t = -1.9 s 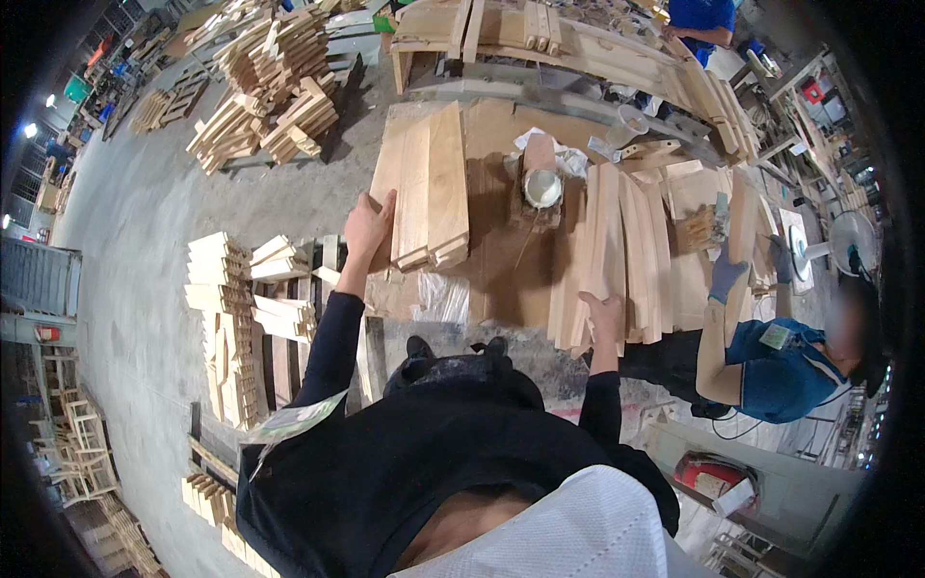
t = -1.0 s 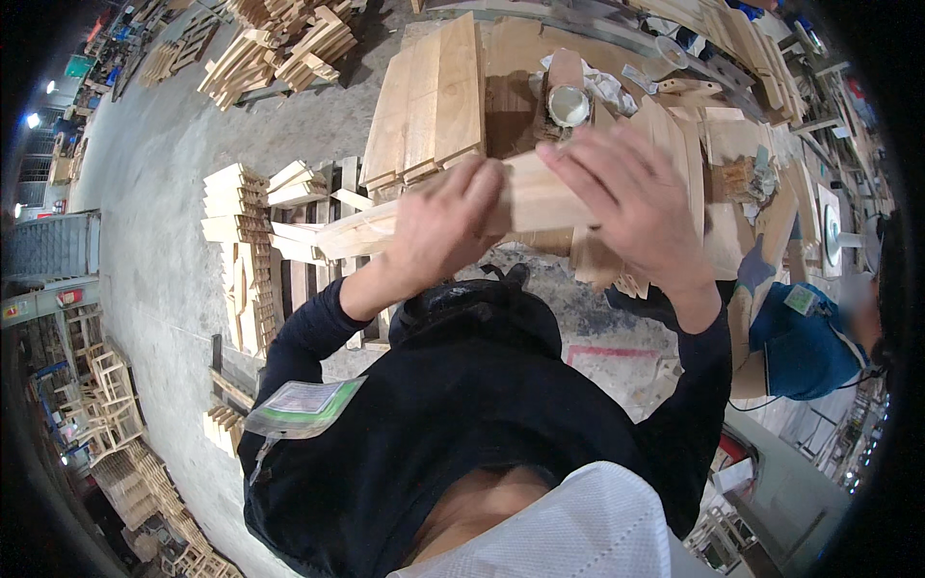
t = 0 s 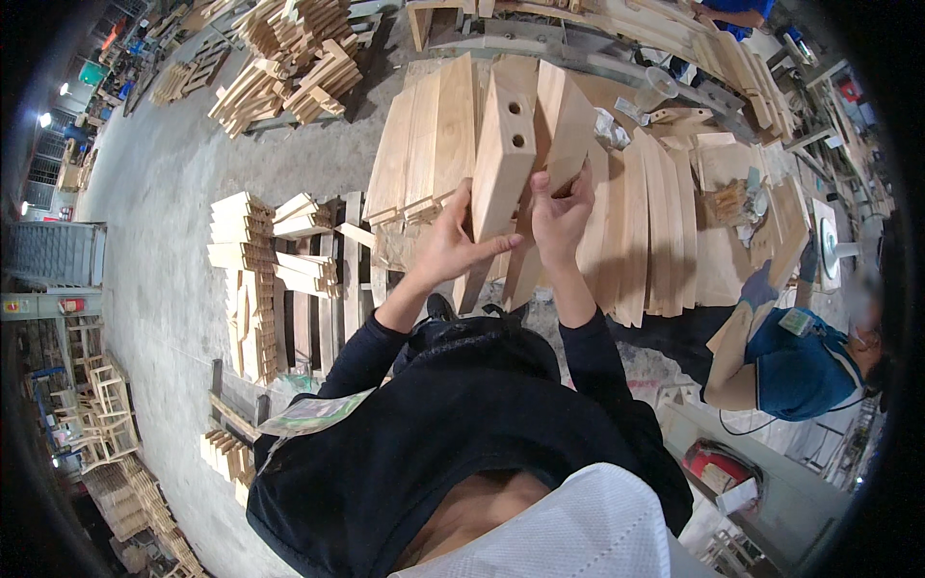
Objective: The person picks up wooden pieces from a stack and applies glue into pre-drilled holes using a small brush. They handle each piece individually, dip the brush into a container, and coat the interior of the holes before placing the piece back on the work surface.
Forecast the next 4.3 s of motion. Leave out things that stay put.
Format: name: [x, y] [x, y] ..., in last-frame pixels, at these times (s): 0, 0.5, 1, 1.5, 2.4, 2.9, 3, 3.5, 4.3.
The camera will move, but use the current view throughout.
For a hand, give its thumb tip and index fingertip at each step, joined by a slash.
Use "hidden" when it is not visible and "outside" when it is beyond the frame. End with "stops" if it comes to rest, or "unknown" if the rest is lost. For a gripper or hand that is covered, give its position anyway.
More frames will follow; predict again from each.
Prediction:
pair of long drilled wooden pieces: [523, 166] [510, 159] [470, 163] [424, 190] [444, 197] [432, 196] [433, 195] [447, 191] [475, 209]
thin wooden glue brush: hidden hidden hidden hidden [599, 162] [591, 168] [594, 170] [598, 172] [566, 104]
left hand: [521, 242]/[494, 185] [523, 224]/[489, 164] [491, 217]/[462, 159] [451, 236]/[436, 198] [462, 241]/[454, 204] [453, 239]/[445, 204] [453, 237]/[446, 202] [464, 238]/[454, 195] [495, 249]/[477, 189]
right hand: [528, 171]/[556, 155] [531, 179]/[544, 165] [510, 199]/[515, 190] [545, 226]/[535, 199] [587, 154]/[585, 155] [588, 162]/[583, 162] [591, 165]/[588, 163] [602, 167]/[597, 165] [586, 103]/[580, 100]

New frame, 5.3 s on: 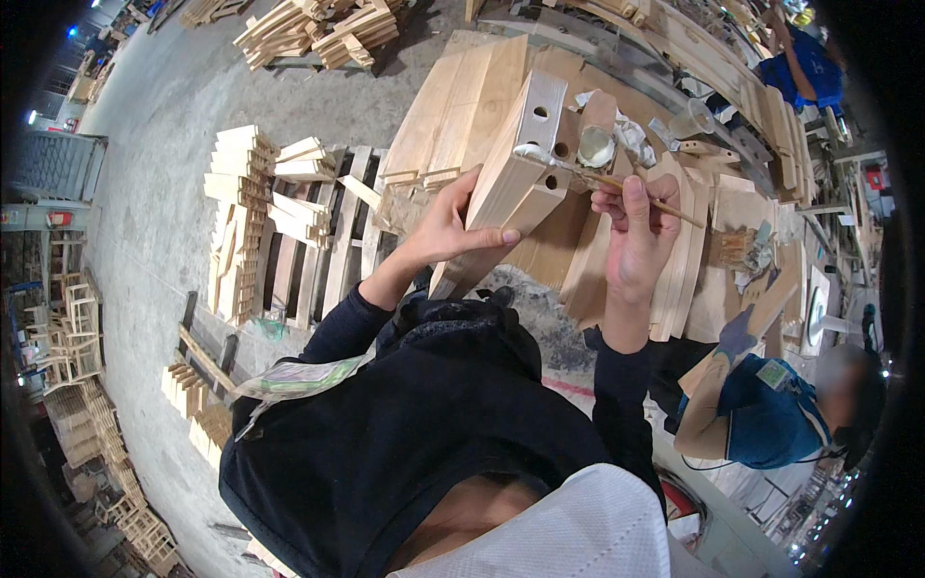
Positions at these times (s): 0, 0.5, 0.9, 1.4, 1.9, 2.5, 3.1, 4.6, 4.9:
pair of long drilled wooden pieces: [506, 191] [506, 190] [512, 193] [509, 187] [510, 187] [514, 196] [505, 191] [447, 129] [479, 144]
thin wooden glue brush: [613, 184] [610, 138] [629, 124] [677, 141] [670, 112] [669, 93] [673, 101] [516, 202] [536, 187]
left hand: [516, 240]/[513, 175] [517, 239]/[510, 175] [517, 244]/[512, 175] [522, 235]/[513, 172] [525, 231]/[511, 171] [529, 244]/[517, 182] [512, 250]/[510, 176] [478, 159]/[476, 122] [494, 183]/[484, 138]
right hand: [632, 185]/[637, 190] [636, 140]/[634, 149] [648, 112]/[642, 113] [656, 130]/[662, 130] [616, 109]/[625, 108] [611, 89]/[627, 97] [694, 93]/[694, 98] [461, 237]/[481, 198] [492, 224]/[502, 188]

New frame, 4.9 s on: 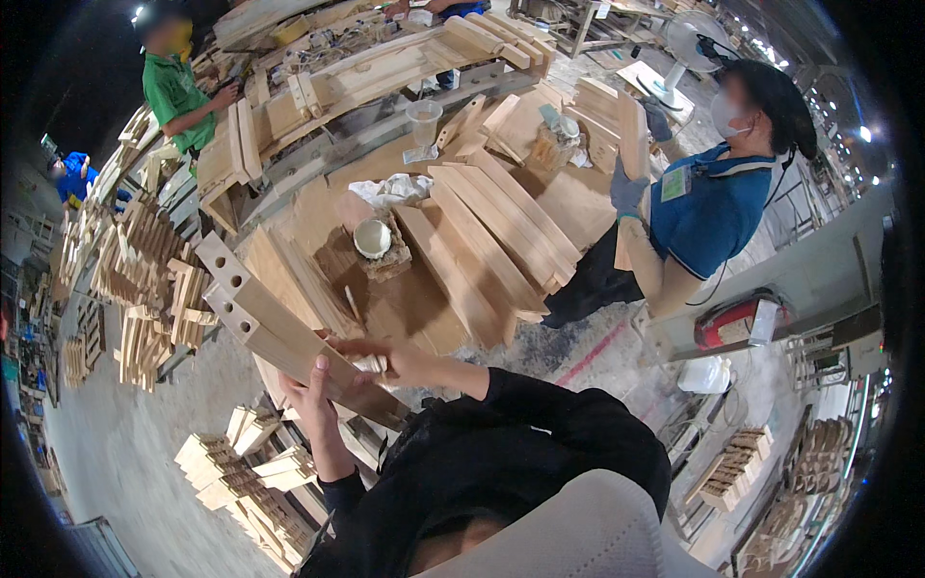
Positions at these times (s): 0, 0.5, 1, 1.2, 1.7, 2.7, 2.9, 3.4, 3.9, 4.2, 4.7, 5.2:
pair of long drilled wooden pieces: [296, 340] [286, 351] [291, 367] [293, 364] [298, 360] [320, 346] stops
thin wooden glue brush: [358, 318] [388, 266] [411, 227] [415, 229] [419, 232] [318, 201] [314, 200] [345, 237] [350, 248] [333, 233] [317, 202] [318, 194]
left hand: [322, 358]/[295, 332] [333, 384]/[313, 358] [334, 395]/[319, 372] [336, 392]/[321, 369] [342, 390]/[318, 366] [358, 383]/[323, 351] stops
right hand: [361, 371]/[342, 343] [409, 243]/[398, 243] [401, 230]/[405, 230] [405, 229]/[404, 230] [423, 228]/[419, 230] [332, 182]/[329, 185] [330, 190]/[325, 190] [364, 224]/[363, 217] [362, 222]/[375, 228] [343, 207]/[356, 216] [326, 182]/[337, 191] [329, 163]/[332, 167]

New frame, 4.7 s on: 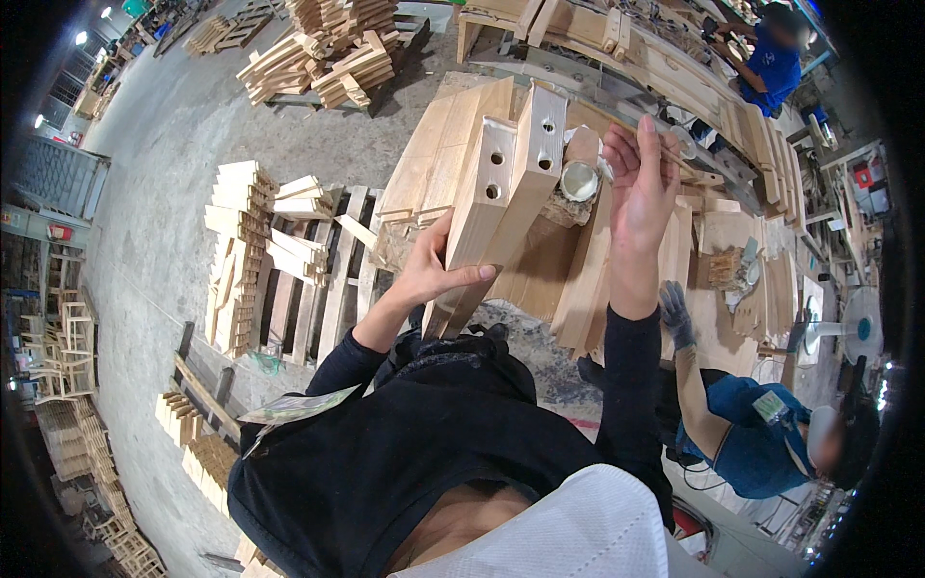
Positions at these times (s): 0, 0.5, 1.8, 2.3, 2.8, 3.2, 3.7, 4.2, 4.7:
pair of long drilled wooden pieces: [490, 207] [491, 207] [505, 209] [502, 213] [495, 212] [489, 214] [476, 198] [423, 158] [561, 74]
thin wooden glue brush: [624, 124] [660, 130] [670, 89] [655, 76] [676, 104] [647, 142] [652, 159] [535, 196] [589, 112]
right hand: [648, 123]/[644, 136] [698, 129]/[688, 130] [641, 75]/[654, 94] [612, 65]/[634, 89] [693, 78]/[697, 102] [652, 135]/[637, 128] [628, 150]/[617, 138] [485, 247]/[501, 197] [561, 132]/[574, 118]

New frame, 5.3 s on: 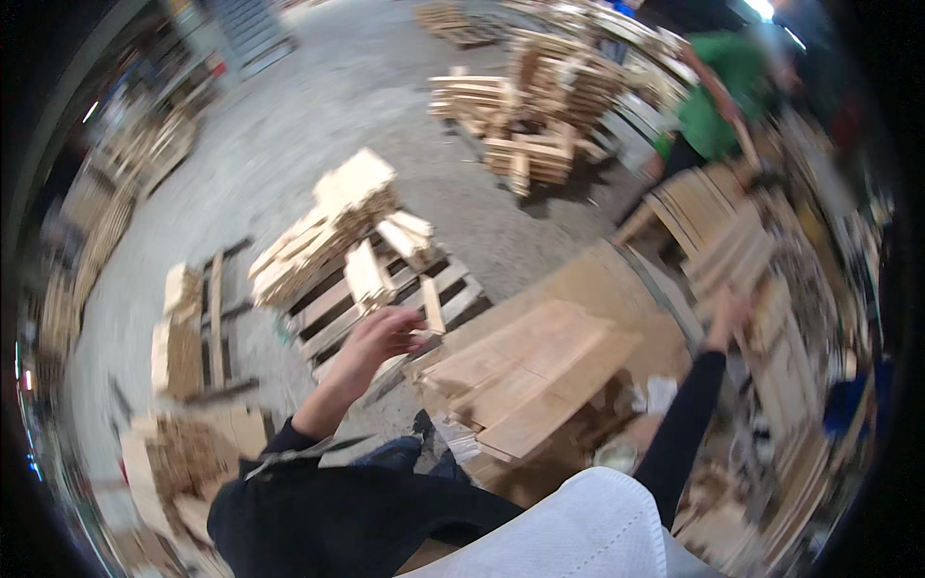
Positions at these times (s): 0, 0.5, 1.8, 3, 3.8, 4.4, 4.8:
pair of angled drilled wooden pieces: hidden hidden [571, 383] [540, 470] [513, 469] [501, 467] [493, 470]
thin wooden glue brush: [740, 340] hidden [590, 412] hidden hidden [629, 475] [632, 465]
left hand: [396, 318]/[415, 318] [469, 368]/[484, 358] [511, 435]/[541, 396] [555, 496]/[567, 446] [516, 490]/[540, 445] [490, 498]/[519, 455] [482, 504]/[512, 462]
right hand: [721, 277]/[736, 286] [694, 471]/[716, 466] [559, 390]/[576, 382] [498, 502]/[541, 470] [525, 502]/[575, 483] [631, 474]/[631, 462] [630, 457]/[630, 454]

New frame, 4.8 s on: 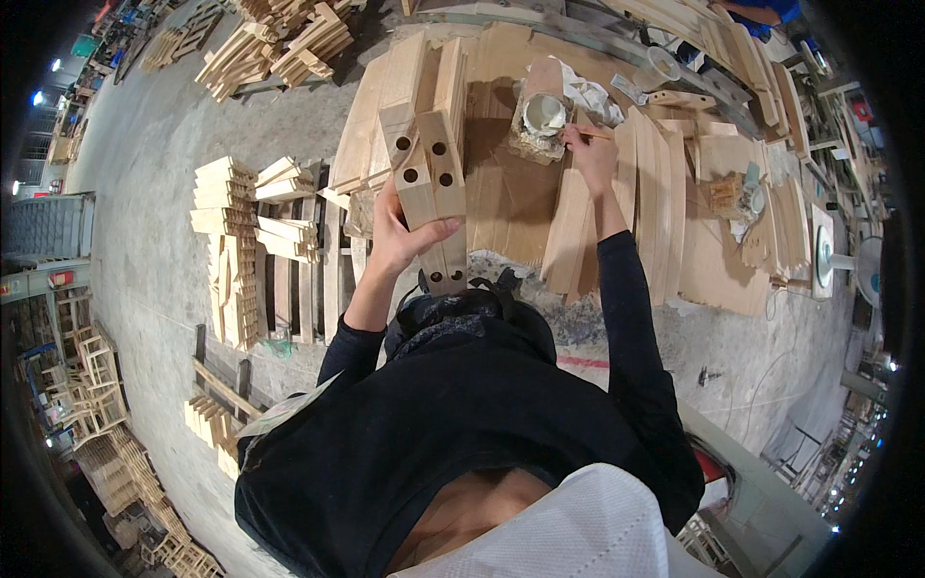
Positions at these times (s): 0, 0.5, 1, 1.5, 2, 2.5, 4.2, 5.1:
pair of angled drilled wooden pieces: [431, 191] [435, 192] [442, 192] [454, 194] stops
thin wooden glue brush: [581, 133] [583, 144] [588, 145] [535, 120] [523, 125] [537, 167] [546, 128] [536, 95]
left hand: [455, 225]/[440, 173] [455, 225]/[444, 178] [458, 223]/[449, 172] [476, 223]/[462, 170] [479, 232]/[464, 170] [482, 234]/[467, 174] [488, 229]/[465, 172] [484, 219]/[462, 168]
right hand: [570, 127]/[570, 127] [584, 139]/[579, 136] [593, 140]/[585, 138] [564, 114]/[554, 113] [542, 127]/[546, 122] [555, 161]/[565, 163] [520, 136]/[527, 123] [501, 97]/[521, 105]

